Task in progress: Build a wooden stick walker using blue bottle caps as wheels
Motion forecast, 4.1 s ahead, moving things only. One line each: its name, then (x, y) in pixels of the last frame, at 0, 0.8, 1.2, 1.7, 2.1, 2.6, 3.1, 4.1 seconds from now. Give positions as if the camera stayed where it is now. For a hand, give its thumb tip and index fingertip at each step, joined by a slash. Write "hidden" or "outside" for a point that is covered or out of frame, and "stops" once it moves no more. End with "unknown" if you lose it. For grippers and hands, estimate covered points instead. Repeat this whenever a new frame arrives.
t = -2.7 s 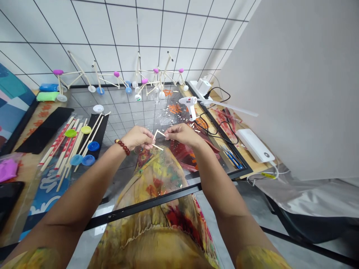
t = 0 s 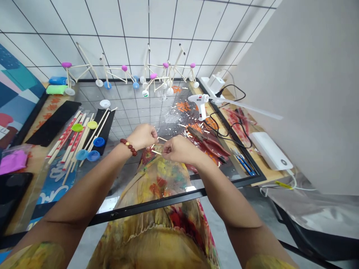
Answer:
left hand: (156, 142)/(156, 142) (157, 142)/(156, 142) (156, 143)/(153, 140) (153, 154)/(151, 139) (155, 150)/(151, 138) (155, 151)/(151, 138) (149, 153)/(153, 138) (149, 152)/(159, 134)
right hand: (168, 154)/(165, 156) (173, 140)/(173, 143) (176, 140)/(172, 142) (174, 140)/(165, 140) (174, 140)/(165, 141) (171, 148)/(166, 143) (167, 149)/(163, 139) (167, 141)/(166, 143)

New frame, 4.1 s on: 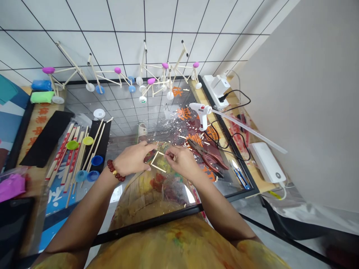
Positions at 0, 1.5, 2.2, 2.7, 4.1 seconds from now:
long wooden stick: (93, 152) (93, 152) (93, 152) (96, 149) (145, 190)
red-handled pliers: (209, 158) (209, 158) (202, 154) (205, 158) (190, 190)
left hand: (149, 169)/(158, 148) (148, 167)/(157, 149) (152, 170)/(158, 150) (87, 148)/(88, 153) (161, 173)/(160, 173)
right hand: (167, 156)/(166, 157) (185, 171)/(181, 172) (199, 160)/(203, 150) (208, 171)/(210, 166) (209, 217)/(193, 209)

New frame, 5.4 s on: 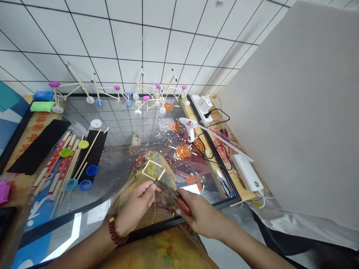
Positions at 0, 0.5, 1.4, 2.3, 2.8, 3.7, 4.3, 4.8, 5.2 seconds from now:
long wooden stick: (146, 193) (146, 191) (145, 196) (151, 204) (163, 182) (132, 196) (143, 201) (125, 187) (123, 185)
short wooden stick piece: (162, 175) (161, 166) (164, 173) (171, 163) (183, 174) (155, 189) (164, 193) (162, 176) (161, 175)
red-handled pliers: (176, 199) (178, 187) (179, 193) (188, 185) (201, 192) (199, 175) (205, 178) stops
left hand: (159, 183)/(159, 192) (161, 174)/(161, 185) (161, 180)/(163, 191) (166, 178)/(168, 185) (189, 168)/(181, 172) (150, 190)/(147, 192) (161, 193)/(161, 193) (145, 179)/(143, 178) (141, 173)/(139, 168)
right hand: (179, 213)/(176, 203) (180, 194)/(176, 184) (182, 201)/(178, 195) (189, 198)/(182, 188) (207, 206)/(191, 190) (199, 180)/(200, 171) (172, 194)/(166, 192) (170, 174)/(164, 173) (160, 183)/(164, 171)

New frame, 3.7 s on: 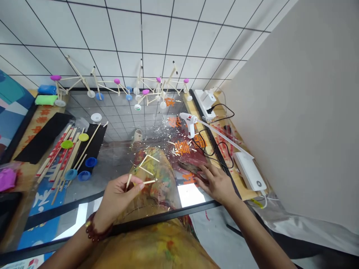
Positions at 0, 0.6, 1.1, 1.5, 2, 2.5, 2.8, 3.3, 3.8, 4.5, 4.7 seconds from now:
long wooden stick: (126, 188) (137, 193) (120, 179) (119, 177) (119, 176) (120, 177) (120, 177) (120, 177) (120, 177) (122, 175) (124, 175)
short wooden stick piece: (149, 182) (157, 187) (158, 170) (157, 170) (156, 170) (156, 169) stops
left hand: (144, 184)/(141, 185) (155, 186)/(155, 187) (140, 172)/(139, 171) (137, 166)/(136, 162) (137, 167)/(137, 162) (137, 167)/(137, 163) (137, 168)/(137, 163) (137, 169)/(137, 163) (137, 169)/(137, 163) (137, 167)/(138, 166) (138, 168)/(140, 166)
right hand: (197, 177)/(198, 167) (166, 188)/(160, 185) (166, 169)/(161, 168) (156, 177)/(161, 166) (154, 178)/(159, 164) (157, 175)/(161, 162) (157, 174)/(160, 163) (153, 177)/(159, 162) (153, 175)/(158, 162) (157, 174)/(159, 168) (157, 175)/(158, 169)

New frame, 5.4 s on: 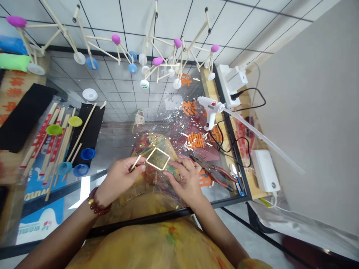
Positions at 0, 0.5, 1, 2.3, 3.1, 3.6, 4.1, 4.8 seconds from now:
short wooden stick: (151, 154) (151, 154) (151, 154) (150, 152) (149, 153) (149, 153) (149, 151) (134, 140)
long wooden stick: (128, 172) (129, 173) (129, 173) (129, 163) (122, 151) (106, 152) stops
short wooden stick piece: (166, 164) (166, 164) (166, 164) (166, 163) (165, 164) (157, 157) (149, 151) (149, 151)
left hand: (145, 166)/(147, 162) (146, 166)/(149, 163) (145, 167)/(148, 162) (148, 157)/(150, 145) (136, 144)/(141, 140) (126, 144)/(127, 139) (146, 157)/(145, 157) (137, 146)/(136, 142)
right hand: (167, 171)/(167, 165) (167, 170)/(167, 164) (164, 171)/(167, 164) (162, 170)/(167, 159) (168, 170)/(167, 162) (163, 154)/(164, 151) (170, 147)/(170, 147) (155, 165)/(155, 165)

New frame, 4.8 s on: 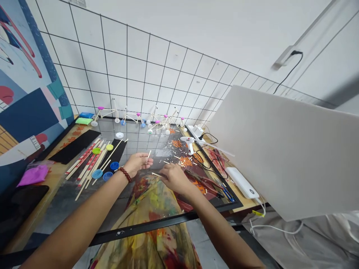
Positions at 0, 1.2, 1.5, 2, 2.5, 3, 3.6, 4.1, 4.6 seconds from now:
short wooden stick: (156, 175) (147, 167) (144, 171) (143, 176) (147, 172) stops
long wooden stick: (130, 162) (130, 162) (130, 162) (130, 162) (168, 176) (188, 179) (177, 186) (158, 169) (158, 169)
dark blue bottle cap: (114, 165) (114, 165) (114, 165) (113, 165) (144, 167) (137, 162) (131, 162) (138, 157) (144, 162)
left hand: (150, 159)/(150, 156) (75, 138)/(74, 138) (89, 146)/(87, 145) (120, 167)/(118, 162) (147, 161)/(147, 160) (139, 157)/(139, 157) (134, 154)/(136, 156) (138, 157)/(136, 152) (151, 166)/(144, 156)
right hand: (162, 174)/(162, 176) (154, 167)/(149, 166) (151, 172)/(147, 172) (148, 175)/(146, 176) (189, 174)/(190, 166) (196, 187)/(186, 183) (185, 194)/(184, 197) (172, 164)/(173, 164) unknown

